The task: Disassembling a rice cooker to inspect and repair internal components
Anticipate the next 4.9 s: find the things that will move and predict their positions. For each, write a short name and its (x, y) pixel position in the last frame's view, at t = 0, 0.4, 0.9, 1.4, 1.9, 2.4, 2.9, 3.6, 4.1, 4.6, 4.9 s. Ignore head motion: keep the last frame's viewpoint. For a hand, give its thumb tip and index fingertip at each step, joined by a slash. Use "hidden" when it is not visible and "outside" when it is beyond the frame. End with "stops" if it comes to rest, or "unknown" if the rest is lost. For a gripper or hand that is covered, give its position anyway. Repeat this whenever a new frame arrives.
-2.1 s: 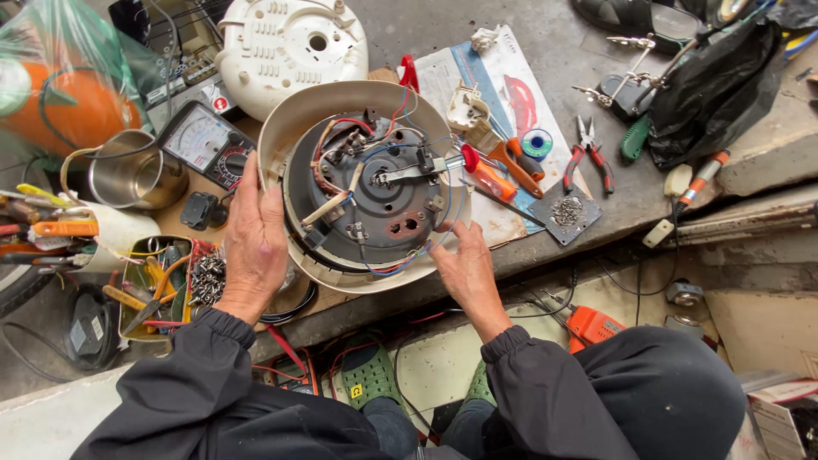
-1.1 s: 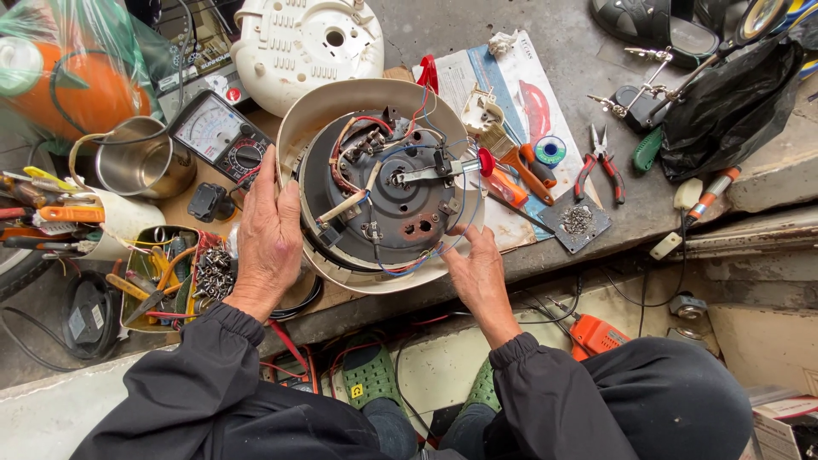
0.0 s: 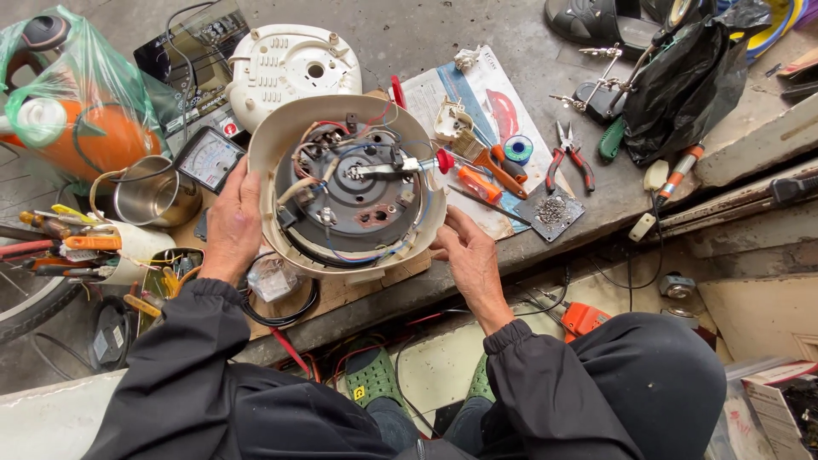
open beige rice cooker body: (348, 187) (310, 187) (286, 185) (289, 184) (289, 184) (289, 184) (290, 185) (289, 185) (304, 178) (347, 168) (347, 169)
left hand: (253, 174)/(248, 153) (213, 190)/(214, 176) (177, 180)/(168, 164) (329, 259)/(316, 260) (325, 247)/(316, 243) (332, 255)/(312, 237) (337, 261)/(307, 225) (337, 254)/(311, 211) (284, 191)/(254, 175) (255, 173)/(251, 158) (261, 171)/(254, 157)
right hand: (423, 234)/(438, 211) (391, 238)/(409, 206) (362, 241)/(395, 199) (360, 238)/(396, 196) (363, 239)/(397, 196) (362, 239)/(397, 196) (360, 238)/(395, 195) (361, 237)/(395, 195) (390, 224)/(397, 182) (437, 224)/(442, 186) (435, 223)/(433, 207)

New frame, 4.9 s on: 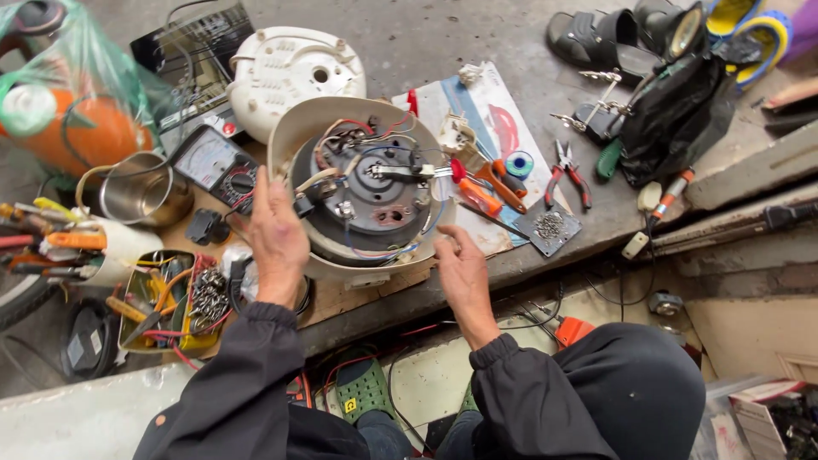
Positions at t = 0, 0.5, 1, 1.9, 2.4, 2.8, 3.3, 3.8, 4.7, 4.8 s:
right hand: (442, 242)/(440, 226) (428, 251)/(428, 225) (432, 257)/(424, 225) (455, 211)/(448, 197) (450, 191)/(448, 203) (457, 191)/(429, 192) (452, 191)/(431, 195) (447, 196)/(434, 200) (443, 192)/(432, 193) (440, 194)/(433, 196)

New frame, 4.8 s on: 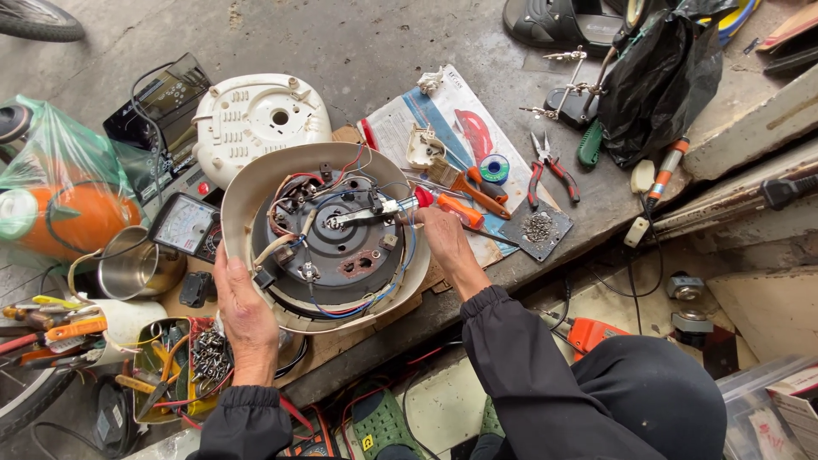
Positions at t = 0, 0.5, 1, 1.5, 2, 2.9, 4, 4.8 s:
open beige rice cooker body: (326, 238) (325, 240) (322, 240) (319, 236) (306, 241) (306, 239) (316, 242) (316, 244)
right hand: (401, 218)/(400, 218) (403, 218)/(402, 226) (397, 233)/(414, 218) (400, 237)/(414, 215) (386, 222)/(401, 244) (388, 217)/(380, 259) (391, 227)/(416, 232) (382, 225)/(416, 228)

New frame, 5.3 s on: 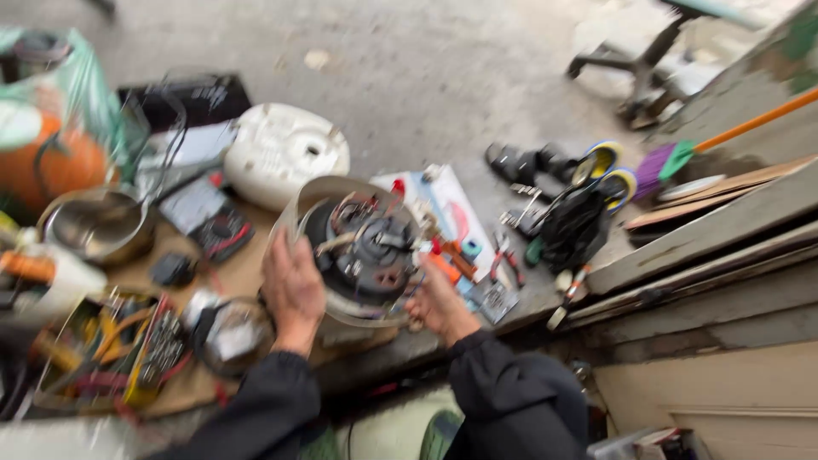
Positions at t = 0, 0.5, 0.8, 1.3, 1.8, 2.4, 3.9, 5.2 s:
open beige rice cooker body: (354, 253) (348, 250) (347, 249) (346, 242) (351, 243) (359, 242) (396, 227) (384, 230)
left hand: (299, 240)/(283, 226) (298, 241)/(281, 223) (297, 242)/(280, 223) (300, 243)/(283, 225) (300, 246)/(282, 226) (301, 249)/(283, 227) (305, 253)/(286, 231) (282, 257)/(289, 233)
right hand: (421, 252)/(399, 283) (419, 254)/(404, 286) (409, 262)/(396, 294) (416, 259)/(396, 288) (409, 271)/(405, 296) (422, 279)/(414, 300) (442, 295)/(447, 294) (425, 309)/(434, 299)

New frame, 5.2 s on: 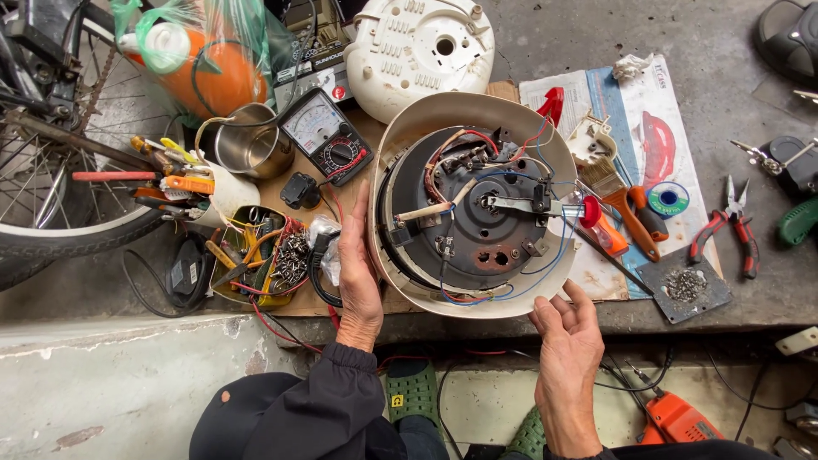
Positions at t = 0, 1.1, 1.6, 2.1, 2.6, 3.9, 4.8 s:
open beige rice cooker body: (473, 204) (461, 218) (462, 237) (445, 243) (445, 243) (446, 229) (444, 228)
left hand: (346, 220)/(367, 183) (348, 223)/(364, 185) (348, 226)/(356, 197) (353, 257)/(361, 245) (433, 256)/(475, 180) (394, 227)/(369, 164) (372, 222)/(372, 155)
right hand: (543, 300)/(566, 282) (543, 300)/(574, 283) (538, 299)/(555, 279) (568, 315)/(581, 296) (526, 353)/(572, 227) (653, 203)/(716, 160) (618, 193)/(612, 196)

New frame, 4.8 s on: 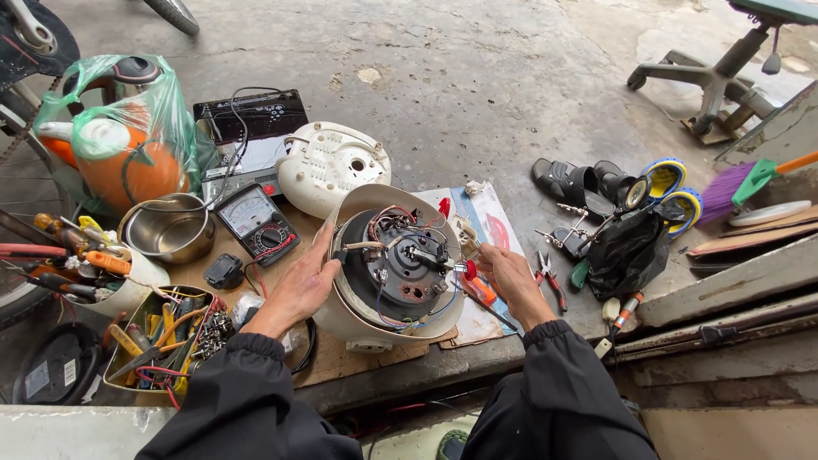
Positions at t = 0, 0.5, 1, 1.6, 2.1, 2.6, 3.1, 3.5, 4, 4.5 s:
open beige rice cooker body: (387, 266) (394, 277) stops
red plastic control panel: (445, 207) (445, 207) (458, 230) (506, 224) (525, 259) (522, 263) stops
left hand: (337, 263)/(333, 219) (325, 273)/(332, 230) (322, 274)/(326, 237) stops
right hand: (483, 245)/(479, 251) (477, 208)/(470, 220) (472, 221)/(461, 227) (507, 251)/(507, 233) (514, 287)/(529, 250) (512, 294)/(528, 256) (514, 292)/(527, 260) stops

